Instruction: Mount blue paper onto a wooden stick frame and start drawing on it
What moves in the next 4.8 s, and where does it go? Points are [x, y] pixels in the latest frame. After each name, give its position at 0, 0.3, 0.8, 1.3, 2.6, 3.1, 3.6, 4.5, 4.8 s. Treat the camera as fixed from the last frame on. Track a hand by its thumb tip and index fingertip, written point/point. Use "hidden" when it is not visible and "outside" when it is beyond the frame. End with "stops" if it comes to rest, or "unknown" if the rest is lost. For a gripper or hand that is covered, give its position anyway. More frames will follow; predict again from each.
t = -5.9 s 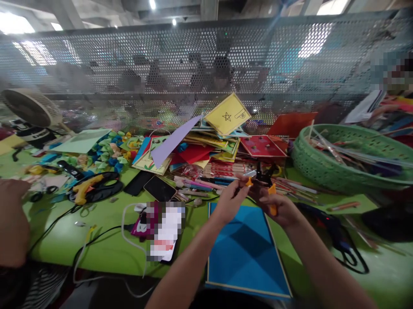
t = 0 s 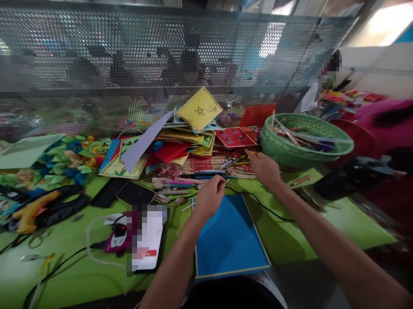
orange-handled cutting pliers: [247, 158] [243, 163] [243, 163] [243, 163] [243, 163] [243, 163] [245, 161] [235, 178] [233, 178]
thin wooden stick: [205, 195] [206, 191] [212, 193] [218, 197] [221, 196] [209, 195] [207, 193] [213, 193] [213, 193]
left hand: [222, 184]/[225, 186] [220, 187]/[229, 181] [225, 196]/[233, 192] [197, 194]/[201, 195] [197, 198]/[200, 199] [226, 190]/[228, 192] [221, 182]/[224, 179] [223, 182]/[229, 179] [223, 182]/[229, 180]
right hand: [251, 159]/[245, 151] [239, 172]/[232, 168] [235, 197]/[235, 199] [237, 197]/[236, 199] [238, 194]/[240, 197] [239, 175]/[239, 167] [244, 167]/[247, 158] [235, 186]/[226, 176] [233, 187]/[224, 178]

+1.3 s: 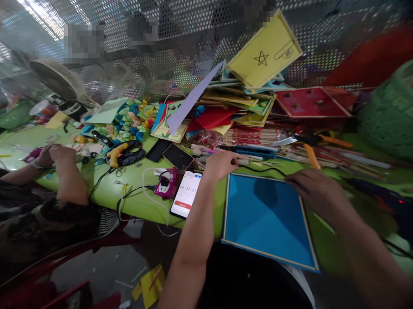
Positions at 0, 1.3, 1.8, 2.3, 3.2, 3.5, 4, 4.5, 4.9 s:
orange-handled cutting pliers: [312, 142] [312, 142] [312, 142] [315, 139] [294, 158] [292, 157] [292, 157] [312, 137] [313, 137]
thin wooden stick: [259, 176] [262, 176] [248, 171] [246, 168] [255, 169] [254, 170] [251, 172] [248, 166] [251, 165]
left hand: [234, 167]/[238, 169] [233, 171]/[236, 173] [273, 170]/[275, 173] [269, 159]/[275, 157] [272, 160]/[282, 158] [272, 160]/[282, 159] [272, 160]/[279, 165] [267, 160]/[276, 155] [261, 165]/[274, 146]
right hand: [286, 181]/[283, 183] [289, 178]/[289, 182] [299, 155]/[301, 145] [309, 147]/[317, 135] [290, 168]/[278, 154] [286, 168]/[274, 155] [281, 165]/[275, 160] [304, 140]/[315, 129] [284, 160]/[277, 157]

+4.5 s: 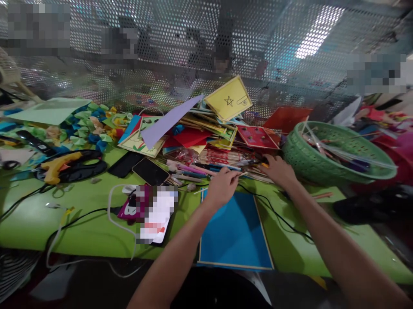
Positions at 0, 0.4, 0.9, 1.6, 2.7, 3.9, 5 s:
orange-handled cutting pliers: [261, 161] [263, 162] [263, 162] [263, 162] [263, 162] [259, 170] [255, 175]
thin wooden stick: [221, 183] [223, 183] [227, 186] [228, 192] [234, 189] [226, 182] [226, 184]
left hand: [236, 177]/[241, 174] [231, 182]/[239, 167] [230, 189]/[236, 184] [207, 189]/[211, 191] [224, 181]/[221, 182] [238, 175]/[245, 174] [240, 178]/[247, 175]
right hand: [257, 164]/[262, 156] [247, 178]/[242, 175] [247, 193]/[244, 195] [243, 194]/[241, 196] [251, 189]/[251, 192] [256, 179]/[246, 168] [251, 183]/[242, 173]

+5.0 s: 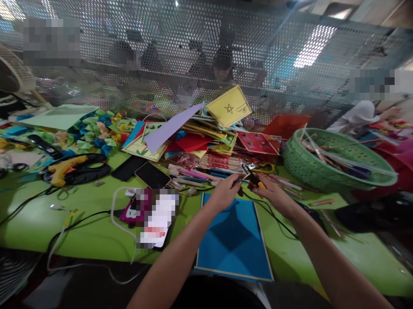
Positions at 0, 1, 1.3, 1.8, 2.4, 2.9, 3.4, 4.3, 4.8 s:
orange-handled cutting pliers: [256, 180] [266, 175] [263, 167] stops
thin wooden stick: [227, 189] [224, 190] [223, 190] [224, 188] [229, 196] [227, 198] [230, 198] [231, 188] [225, 184]
left hand: [240, 183]/[248, 180] [238, 183]/[246, 180] [236, 185]/[245, 183] [235, 190]/[245, 177] [211, 190]/[216, 189] [207, 195]/[211, 196] [207, 194]/[210, 195] [205, 184]/[208, 186] [212, 178]/[210, 180]
right hand: [251, 188]/[242, 178] [259, 180]/[255, 176] [256, 169]/[261, 162] [243, 193]/[241, 195] [247, 201]/[243, 203] [246, 200]/[241, 201] [254, 196]/[251, 199] [259, 190]/[257, 191] [314, 223]/[317, 221]

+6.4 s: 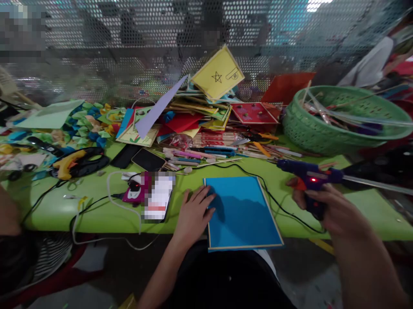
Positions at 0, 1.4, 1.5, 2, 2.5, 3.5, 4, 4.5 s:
dark blue hot glue gun: [311, 177] [230, 181] [230, 181] [229, 181] [231, 181] stops
right hand: [303, 188]/[294, 186] [222, 188]/[236, 196] [223, 188]/[236, 196] [223, 187]/[236, 195] [224, 186]/[239, 195] [226, 186]/[241, 195] [230, 187]/[241, 196] [228, 186]/[235, 193]

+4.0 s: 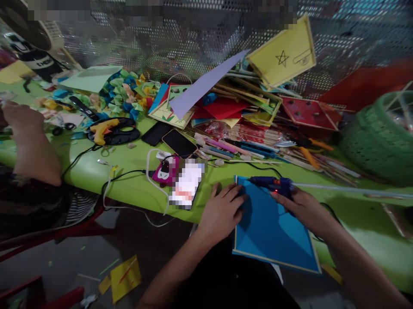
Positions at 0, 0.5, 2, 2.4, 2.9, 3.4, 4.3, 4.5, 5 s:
dark blue hot glue gun: [274, 185] [272, 184] [286, 187] [283, 187] [281, 186] [281, 187] [291, 189] stops
right hand: [268, 191]/[277, 203] [266, 189]/[269, 198] [278, 194]/[282, 205] [275, 193]/[285, 206] [274, 192]/[285, 207] [274, 191]/[285, 207] [283, 194]/[298, 210] [282, 195]/[298, 211] [284, 194]/[301, 212]

